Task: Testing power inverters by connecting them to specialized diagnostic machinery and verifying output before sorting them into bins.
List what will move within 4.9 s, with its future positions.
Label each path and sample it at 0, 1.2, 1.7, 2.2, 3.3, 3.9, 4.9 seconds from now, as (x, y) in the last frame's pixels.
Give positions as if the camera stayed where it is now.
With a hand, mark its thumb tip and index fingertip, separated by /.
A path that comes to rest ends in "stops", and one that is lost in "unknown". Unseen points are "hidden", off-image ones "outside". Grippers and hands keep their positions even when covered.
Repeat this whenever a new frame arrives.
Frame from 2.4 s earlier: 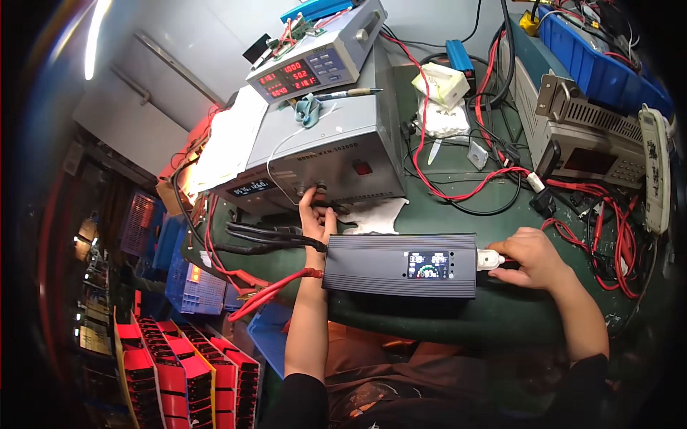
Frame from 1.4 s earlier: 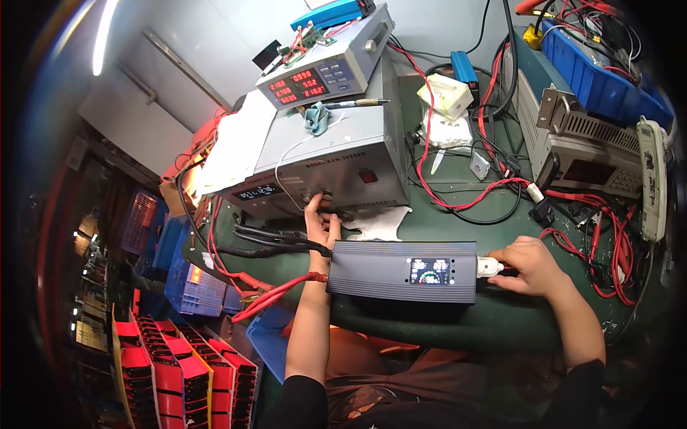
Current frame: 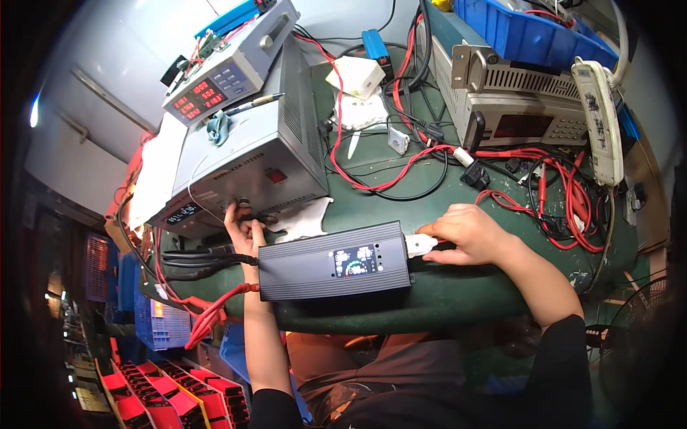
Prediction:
white power plug with red lead: (420, 245) (433, 232) (419, 243) (426, 246) (434, 241) (434, 242) hidden
left hand: (254, 221)/(231, 203) (315, 334)/(321, 315) (429, 211)/(414, 227) (426, 219)/(408, 235) (435, 206)/(412, 229) (435, 204)/(411, 229) (444, 312)/(428, 302)
right hand: (429, 259)/(423, 236) (435, 253)/(426, 230) (429, 258)/(428, 236) (430, 261)/(427, 238) (434, 258)/(429, 235) (434, 258)/(429, 236) (473, 211)/(477, 219)

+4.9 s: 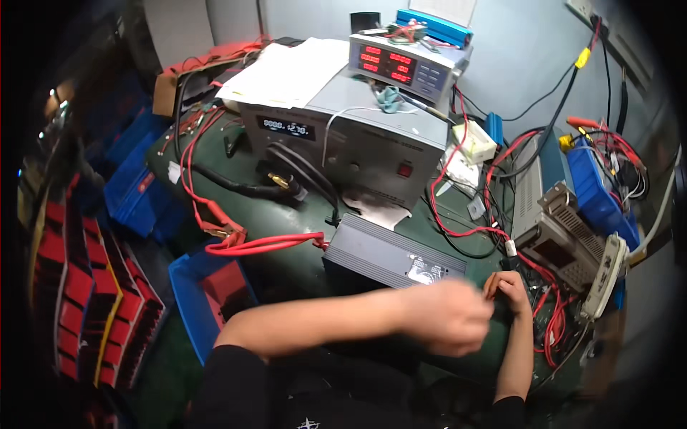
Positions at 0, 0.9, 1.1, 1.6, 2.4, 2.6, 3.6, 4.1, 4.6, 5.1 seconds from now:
thick red double cable: (263, 243) (262, 261) (261, 261) (251, 281) (214, 321) (214, 321) (214, 321) (234, 311) (262, 286) (273, 299)
thick black double cable: (306, 169) (306, 169) (306, 169) (306, 169) (307, 151) (318, 136) (332, 189) stops
large red alligator clamp: (222, 227) (222, 227) (222, 227) (222, 227) (222, 227) (222, 227) (222, 227) (222, 227) (222, 248) (239, 232)
left hand: (465, 337)/(461, 324) (336, 246)/(333, 246) (328, 237)/(338, 246) (340, 207)/(342, 220) (340, 207)/(338, 230) (341, 206)/(333, 232) (324, 197)/(322, 225) (309, 230)/(308, 234) (239, 270)/(215, 232) (243, 244)/(247, 209)
right hand: (497, 283)/(492, 292) (322, 248)/(318, 233) (324, 249)/(320, 239) (313, 274)/(307, 265) (334, 210)/(336, 203) (354, 187)/(360, 191) (275, 342)/(280, 322) (245, 331)/(250, 329) (281, 314)/(279, 309) (289, 334)/(289, 324)

